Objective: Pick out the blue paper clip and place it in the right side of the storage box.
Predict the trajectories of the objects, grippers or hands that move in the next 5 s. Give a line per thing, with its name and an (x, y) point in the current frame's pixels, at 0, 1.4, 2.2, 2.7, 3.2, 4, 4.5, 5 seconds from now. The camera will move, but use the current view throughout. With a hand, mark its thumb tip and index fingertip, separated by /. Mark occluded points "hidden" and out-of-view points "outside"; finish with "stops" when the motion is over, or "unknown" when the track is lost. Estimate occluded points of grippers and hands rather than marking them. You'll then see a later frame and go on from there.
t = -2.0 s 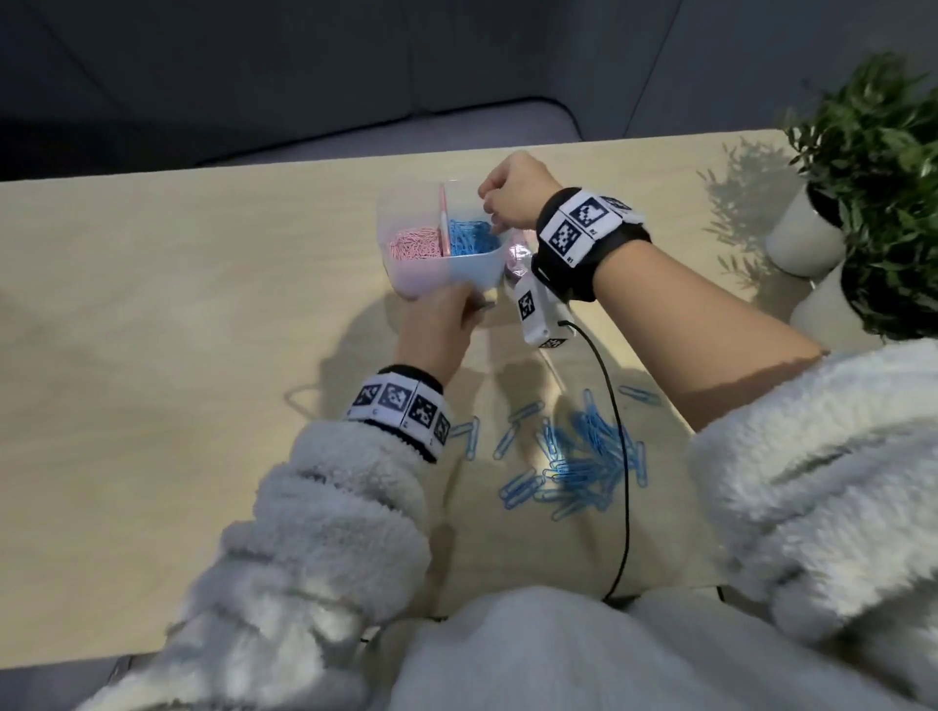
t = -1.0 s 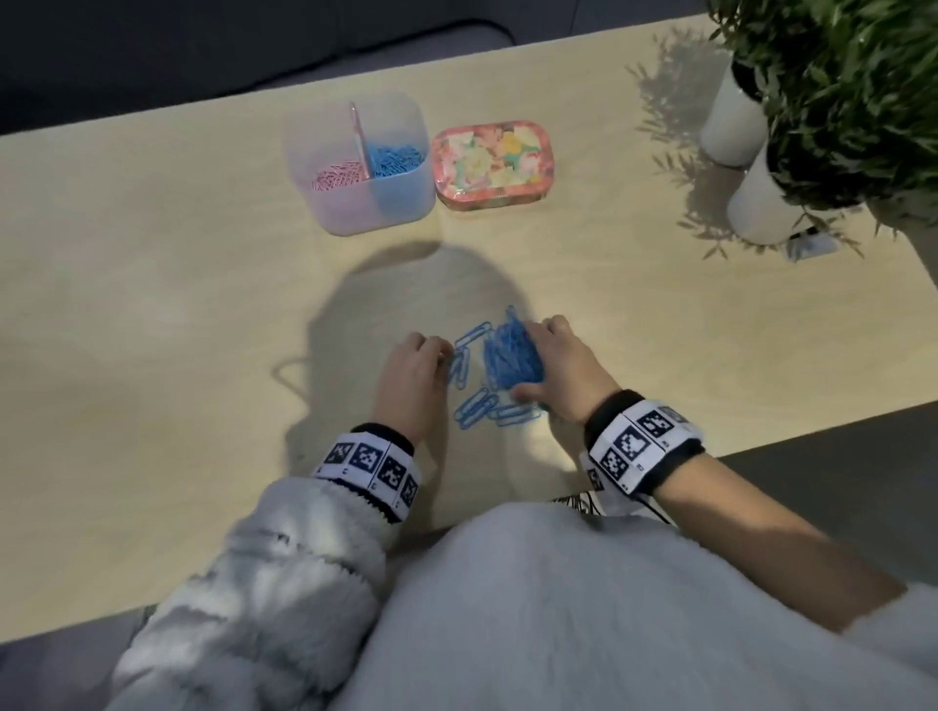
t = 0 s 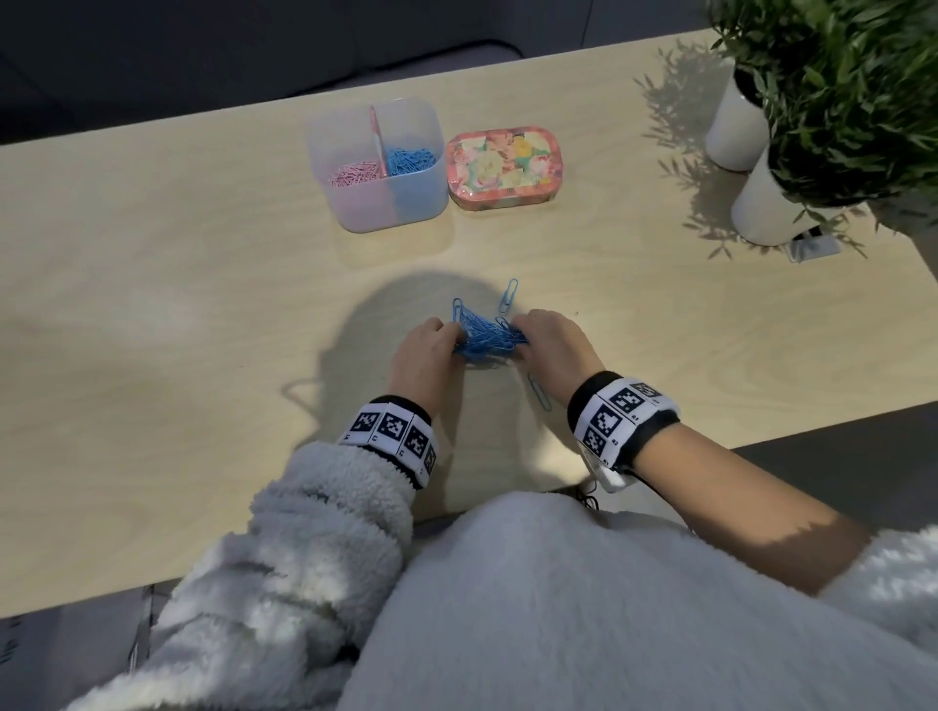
pile of blue paper clips: (488, 337) (484, 349) (484, 349) (455, 338) (479, 345) stops
left hand: (459, 353)/(459, 340) (405, 180)/(415, 171) (460, 288)/(447, 275) (433, 353)/(441, 328) (435, 329)/(441, 326) (415, 207)/(424, 197) (401, 133)/(409, 142) (442, 379)/(398, 321)
right hand: (522, 341)/(516, 336) (475, 123)/(453, 123) (473, 296)/(487, 295) (471, 331)/(461, 314) (473, 307)/(466, 293) (441, 115)/(437, 134) (597, 279)/(584, 283) (514, 402)/(523, 325)

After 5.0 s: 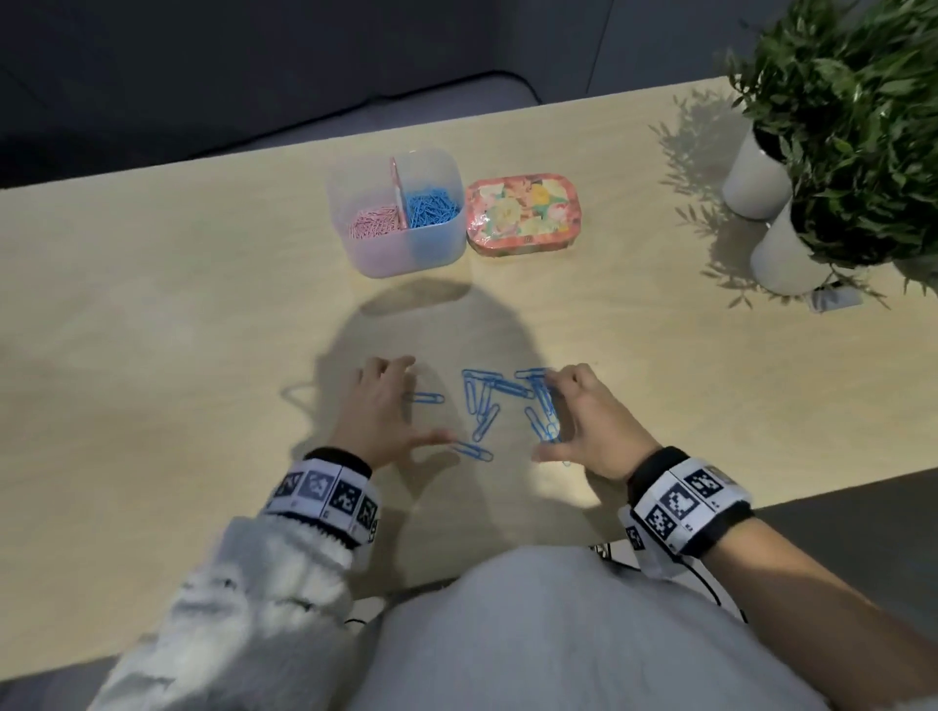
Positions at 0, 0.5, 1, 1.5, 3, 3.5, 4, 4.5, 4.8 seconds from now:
pile of blue paper clips: (503, 406) (503, 406) (493, 403) (485, 383) hidden hidden hidden hidden hidden
small bunch of blue paper clips: hidden hidden hidden hidden hidden (518, 410) (509, 359) (511, 368) (512, 346)
small bunch of blue paper clips: hidden hidden hidden hidden hidden hidden (437, 310) (436, 325) (437, 336)
left hand: (461, 436)/(415, 370) (468, 448)/(455, 375) (484, 438)/(480, 364) (464, 385)/(470, 377) (429, 210)/(426, 206) (436, 192)/(432, 196) (466, 323)/(417, 295) (422, 334)/(420, 319) (424, 338)/(421, 332)
right hand: (533, 457)/(541, 375) (564, 457)/(561, 420) (487, 451)/(502, 354) (510, 377)/(495, 362) (517, 389)/(543, 375) (526, 412)/(523, 411) (518, 376)/(512, 368) (525, 374)/(518, 368) (523, 350)/(516, 348)

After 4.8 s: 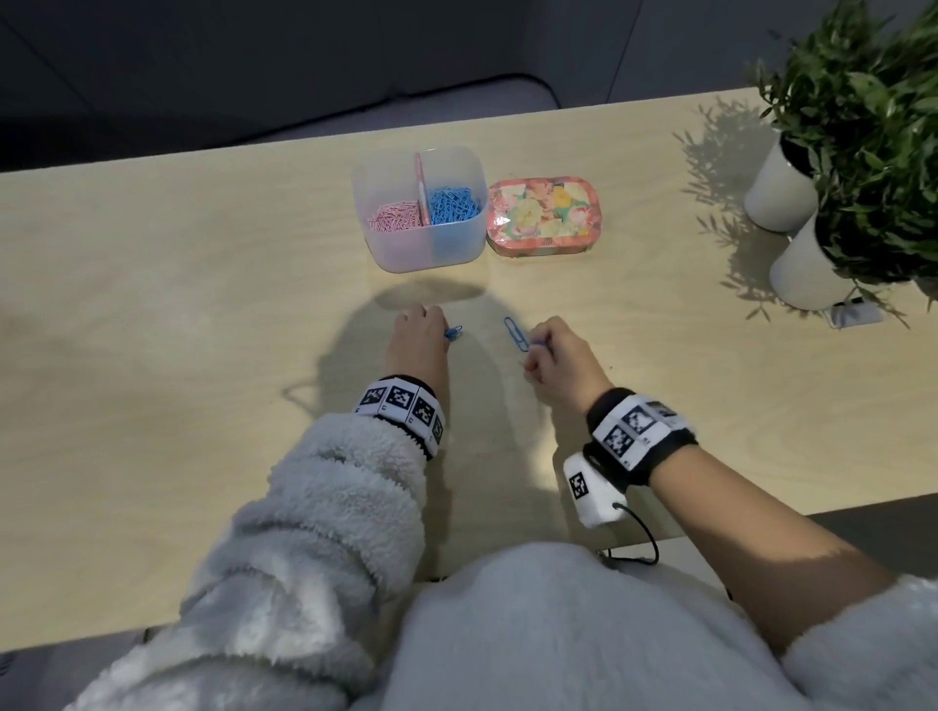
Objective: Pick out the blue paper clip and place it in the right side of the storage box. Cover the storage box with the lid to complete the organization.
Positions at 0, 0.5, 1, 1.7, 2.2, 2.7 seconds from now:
translucent divided storage box: (422, 210) (422, 210) (422, 210) (424, 212) (445, 253) (457, 277)
pink floral lid: (544, 214) (544, 214) (544, 214) (547, 215) (516, 165) (453, 228)
small bunch of blue paper clips: (528, 346) (511, 331) (488, 176) hidden hidden hidden
small bunch of blue paper clips: (453, 333) (463, 193) hidden hidden hidden hidden
left hand: (440, 334)/(437, 328) (455, 199)/(455, 204) (359, 197)/(345, 172) (367, 203)/(367, 188) (388, 241)/(400, 230) (387, 209)/(397, 207)
right hand: (538, 351)/(532, 349) (512, 340)/(518, 341) (480, 186)/(483, 179) (557, 215)/(597, 220) (570, 161)/(585, 117) (478, 203)/(513, 179)

